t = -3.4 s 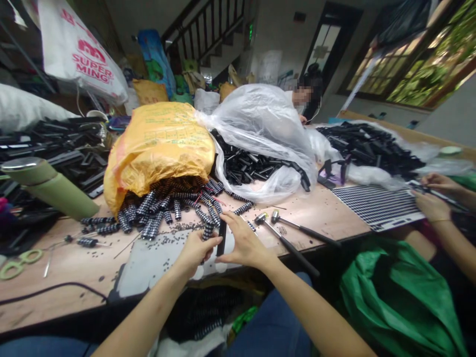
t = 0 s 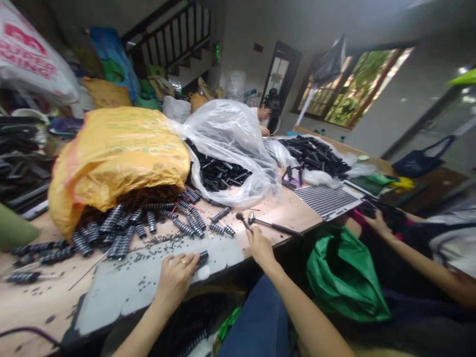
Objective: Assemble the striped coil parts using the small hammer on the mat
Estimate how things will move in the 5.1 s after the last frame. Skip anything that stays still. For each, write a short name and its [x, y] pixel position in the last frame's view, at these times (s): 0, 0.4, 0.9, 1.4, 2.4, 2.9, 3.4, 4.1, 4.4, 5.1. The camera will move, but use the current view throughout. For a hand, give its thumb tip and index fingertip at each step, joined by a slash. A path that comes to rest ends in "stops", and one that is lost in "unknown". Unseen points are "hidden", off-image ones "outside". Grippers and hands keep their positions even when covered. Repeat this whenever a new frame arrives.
small hammer with black grip: [254, 238] [224, 264] [198, 272] [258, 234] [259, 240] stops
striped coil part: [195, 261] [194, 260] [182, 267] hidden hidden hidden hidden hidden hidden hidden
striped coil part: hidden hidden hidden hidden [166, 235] [157, 237] [156, 239] [182, 252] [182, 265] [185, 271]
black plastic strip: hidden hidden hidden hidden [214, 183] [204, 259] [209, 263] [208, 261] [196, 265] [194, 269]
left hand: [191, 264]/[199, 255] [192, 268]/[201, 254] [202, 272]/[205, 250] [166, 218]/[163, 219] [172, 237]/[174, 230] [204, 270]/[208, 268] [147, 247]/[152, 237] [183, 238]/[188, 233] [187, 239]/[193, 233] [191, 241]/[196, 248]
right hand: [246, 233]/[247, 234] [223, 259]/[225, 268] [193, 270]/[196, 267] [253, 229]/[258, 233] [212, 193]/[214, 194] [209, 257]/[200, 262] [204, 278]/[212, 243] [203, 282]/[212, 240] [196, 296]/[199, 238] [190, 303]/[194, 241]

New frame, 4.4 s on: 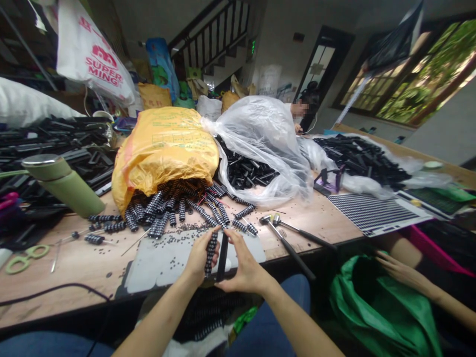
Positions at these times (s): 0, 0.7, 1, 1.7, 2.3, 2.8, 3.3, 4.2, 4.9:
small hammer with black grip: [287, 247] [287, 247] [287, 247] [287, 245] [248, 264] [273, 246] [275, 237] [278, 243] [282, 248]
striped coil part: [210, 253] [214, 260] [215, 261] [222, 249] [209, 256] hidden hidden hidden hidden
black plastic strip: [222, 256] [220, 259] [221, 259] [229, 247] hidden hidden hidden hidden hidden
striped coil part: hidden hidden hidden hidden hidden hidden [240, 225] [212, 223] [210, 250]
black plastic strip: hidden hidden hidden hidden hidden hidden hidden [230, 212] [226, 246]
left hand: [215, 231]/[220, 226] [218, 233]/[222, 240] [221, 234]/[223, 243] [217, 256]/[228, 247] [236, 271]/[233, 246] [227, 258]/[229, 257] [240, 210]/[243, 208] [226, 225]/[220, 226] [217, 227]/[221, 224]
right hand: [220, 285]/[227, 231] [214, 290]/[222, 233] [214, 288]/[221, 235] [282, 243]/[285, 243] [249, 267]/[245, 277] [273, 248]/[276, 257] [271, 224]/[272, 224] [229, 210]/[219, 214] [220, 278]/[229, 221]

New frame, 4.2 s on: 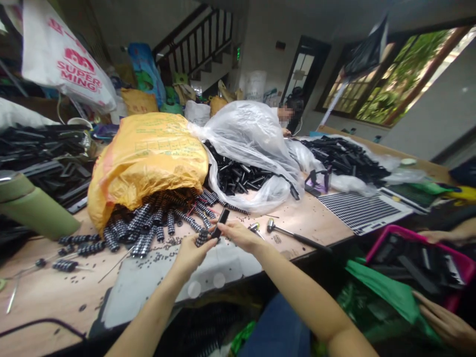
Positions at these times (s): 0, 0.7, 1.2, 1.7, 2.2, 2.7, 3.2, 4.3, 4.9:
small hammer with black grip: [273, 252] [277, 260] [277, 260] [277, 260] [259, 276] [230, 297] [255, 262] [279, 254] [279, 254]
striped coil part: [202, 237] [200, 269] [206, 276] [220, 263] [215, 262] [202, 272] [218, 265] hidden hidden
black plastic strip: [221, 223] [218, 263] [212, 272] [224, 260] [221, 260] [221, 261] [222, 263] hidden hidden
left hand: [217, 238]/[211, 240] [207, 242]/[212, 237] [214, 247]/[217, 251] [216, 272]/[225, 257] [207, 270]/[219, 258] [232, 287]/[228, 257] [215, 275]/[225, 259] [175, 238]/[176, 232] [185, 245]/[184, 237]
right hand: [220, 221]/[209, 226] [212, 302]/[220, 235] [205, 306]/[213, 244] [229, 276]/[237, 245] [262, 277]/[258, 285] [237, 298]/[229, 301] [257, 265]/[258, 273] [195, 252]/[196, 245] [219, 190]/[229, 186]

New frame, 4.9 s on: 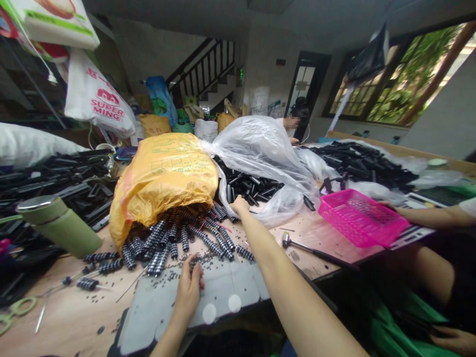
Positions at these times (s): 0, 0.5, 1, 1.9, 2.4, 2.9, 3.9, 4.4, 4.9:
small hammer with black grip: [299, 275] [299, 275] [299, 275] [299, 275] [299, 275] [292, 275] [274, 300] [294, 263] [294, 270]
striped coil part: [194, 268] [206, 275] [221, 268] [222, 300] [232, 282] [232, 285] [232, 280] hidden hidden
black plastic strip: hidden [238, 234] [233, 274] [228, 295] [236, 276] [238, 282] [236, 276] hidden hidden
left hand: [199, 264]/[198, 255] [213, 254]/[212, 261] [234, 270]/[228, 275] [227, 267]/[230, 272] [241, 283]/[239, 267] [225, 294]/[237, 280] [225, 293]/[233, 276] outside/[230, 355] [214, 293]/[216, 276]
right hand: [231, 204]/[240, 200] [248, 228]/[241, 222] [234, 299]/[231, 245] [225, 339]/[229, 262] [227, 317]/[235, 265] [294, 279]/[294, 283] [277, 306]/[274, 312] [282, 251]/[283, 248] [249, 230]/[248, 228]

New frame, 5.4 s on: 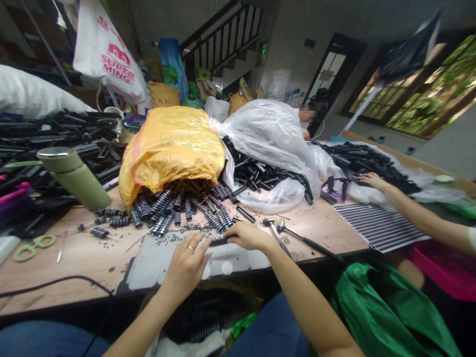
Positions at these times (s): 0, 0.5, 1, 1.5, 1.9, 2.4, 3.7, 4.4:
small hammer with black grip: [283, 246] [283, 246] [283, 246] [283, 246] [283, 246] [283, 246] [232, 281] [280, 247]
black plastic strip: [219, 242] [208, 254] [218, 258] [213, 253] [211, 253] [214, 256] hidden hidden
striped coil part: hidden hidden [182, 199] [197, 241] [204, 255] [209, 262] [204, 259] hidden
left hand: [209, 253]/[213, 242] [208, 251]/[210, 253] [193, 203]/[191, 195] [200, 224]/[208, 220] [211, 230]/[215, 237] [217, 237]/[223, 244] [233, 276]/[228, 247] [214, 225]/[221, 223]
right hand: [228, 238]/[224, 238] [206, 277]/[205, 229] [212, 279]/[220, 237] [209, 278]/[217, 228] [207, 278]/[213, 228] [207, 282]/[217, 234] [234, 287]/[228, 288] [277, 240]/[278, 240]

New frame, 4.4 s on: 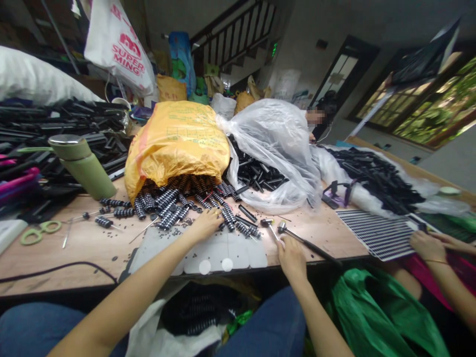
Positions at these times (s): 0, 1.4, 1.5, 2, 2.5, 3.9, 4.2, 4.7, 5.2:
small hammer with black grip: [281, 246] [285, 254] [285, 254] [285, 254] [285, 254] [233, 268] [285, 243] [285, 247] [285, 252]
striped coil part: [222, 220] [210, 241] [208, 246] [211, 256] [214, 258] [223, 246] [212, 305] hidden hidden
black plastic strip: hidden [227, 241] [221, 251] [217, 254] [219, 253] [227, 245] hidden hidden hidden
striped coil part: hidden hidden hidden hidden hidden hidden hidden [216, 203] [214, 237]
left hand: [217, 221]/[224, 220] [213, 230]/[218, 227] [214, 230]/[218, 225] [219, 233]/[223, 229] [220, 235]/[227, 234] [221, 261]/[227, 245] [223, 253]/[225, 245] [225, 214]/[226, 208] [221, 219]/[220, 216]
right hand: [279, 239]/[280, 240] [217, 264]/[233, 219] [214, 278]/[226, 224] [212, 282]/[221, 228] [211, 279]/[223, 230] [239, 274]/[237, 281] [286, 248]/[287, 253] [254, 212]/[252, 213] [243, 213]/[246, 211]

